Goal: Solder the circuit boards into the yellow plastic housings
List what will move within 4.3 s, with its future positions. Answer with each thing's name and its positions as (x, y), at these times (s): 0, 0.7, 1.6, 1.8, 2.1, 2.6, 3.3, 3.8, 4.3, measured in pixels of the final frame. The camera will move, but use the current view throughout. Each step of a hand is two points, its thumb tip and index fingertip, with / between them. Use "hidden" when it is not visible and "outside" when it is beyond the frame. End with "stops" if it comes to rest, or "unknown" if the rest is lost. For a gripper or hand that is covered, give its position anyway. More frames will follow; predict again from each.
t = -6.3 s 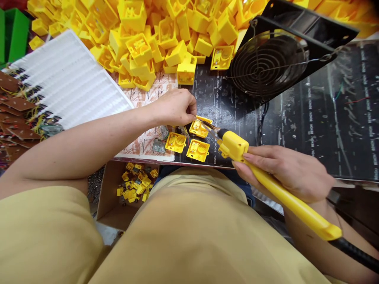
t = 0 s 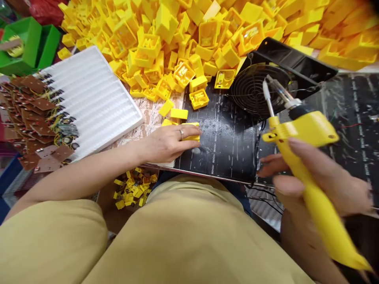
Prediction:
yellow soldering gun: hidden (229, 134) (244, 134) (240, 134) (241, 133) (224, 132) (224, 139) hidden hidden
yellow plastic housing: hidden (209, 152) (220, 152) (218, 155) (223, 154) (210, 153) (220, 157) hidden hidden
yellow plastic housing: hidden (191, 138) (206, 142) (197, 138) (199, 136) (191, 154) stops
yellow plastic housing: hidden (169, 136) (161, 135) (161, 135) (161, 135) (161, 135) (174, 146) (183, 149) (183, 149)
wired circuit board assembly: (68, 130) (68, 130) (68, 130) (68, 130) (68, 130) (68, 130) (68, 130) (94, 130) (130, 131)
left hand: (185, 144)/(198, 142) (172, 146)/(175, 133) (200, 140)/(208, 131) (197, 125)/(197, 122) (208, 147)/(198, 128) (166, 143)/(175, 124) (177, 154)/(188, 133) (91, 132)/(86, 119) (137, 122)/(130, 116)

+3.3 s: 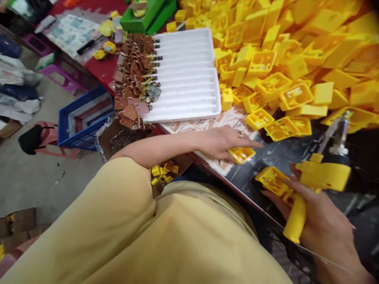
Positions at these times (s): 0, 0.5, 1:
yellow plastic housing: (242, 154) (252, 163) (252, 163)
wired circuit board assembly: (152, 92) (179, 102) (221, 118)
left hand: (234, 163)/(260, 149) (168, 100)/(169, 87) (231, 113)/(226, 104)

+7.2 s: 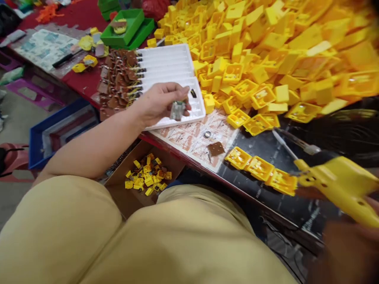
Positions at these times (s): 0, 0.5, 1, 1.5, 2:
yellow soldering gun: hidden (375, 177) (351, 171) (323, 165) (351, 235)
yellow plastic housing: (283, 182) (286, 181) (290, 180) (293, 179) (301, 181)
wired circuit board assembly: (178, 110) (287, 170) (284, 167) hidden hidden
left hand: (187, 90)/(185, 100) (307, 148)/(282, 155) (308, 161)/(289, 161) (245, 156)/(243, 158) (247, 157)/(243, 158)

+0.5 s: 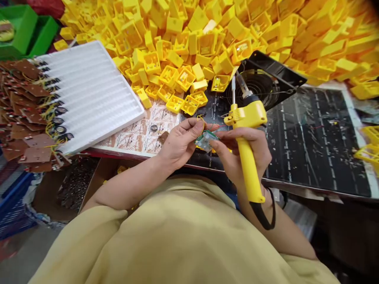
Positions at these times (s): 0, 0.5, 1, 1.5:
yellow soldering gun: (247, 125) (235, 126) (231, 126) (256, 170)
yellow plastic housing: (216, 148) (218, 146) (220, 145) (224, 144)
left hand: (210, 118)/(202, 129) (205, 130)/(203, 133) (189, 139)/(190, 141) (191, 139)/(190, 141)
right hand: (212, 143)/(225, 136) (199, 148)/(215, 139) (207, 148)/(213, 138) (254, 184)/(258, 164)

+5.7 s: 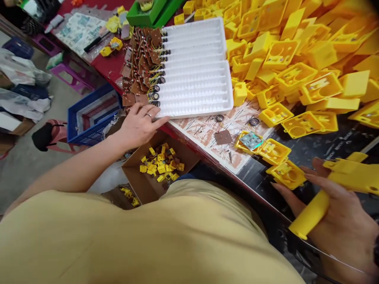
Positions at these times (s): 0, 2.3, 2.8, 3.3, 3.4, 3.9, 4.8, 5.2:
yellow soldering gun: (340, 181) hidden hidden (329, 180) (332, 180) (334, 179) (329, 178) (329, 176)
bunch of wired circuit boards: hidden (133, 90) (133, 90) (144, 79) (145, 78) (144, 81) (157, 90) (158, 91)
left hand: (156, 126)/(166, 118) (127, 114)/(131, 114) (156, 105)/(129, 75) (157, 88)/(144, 65) (158, 88)/(147, 73) (135, 77)/(136, 67) (164, 112)/(171, 73) (159, 105)/(168, 90)

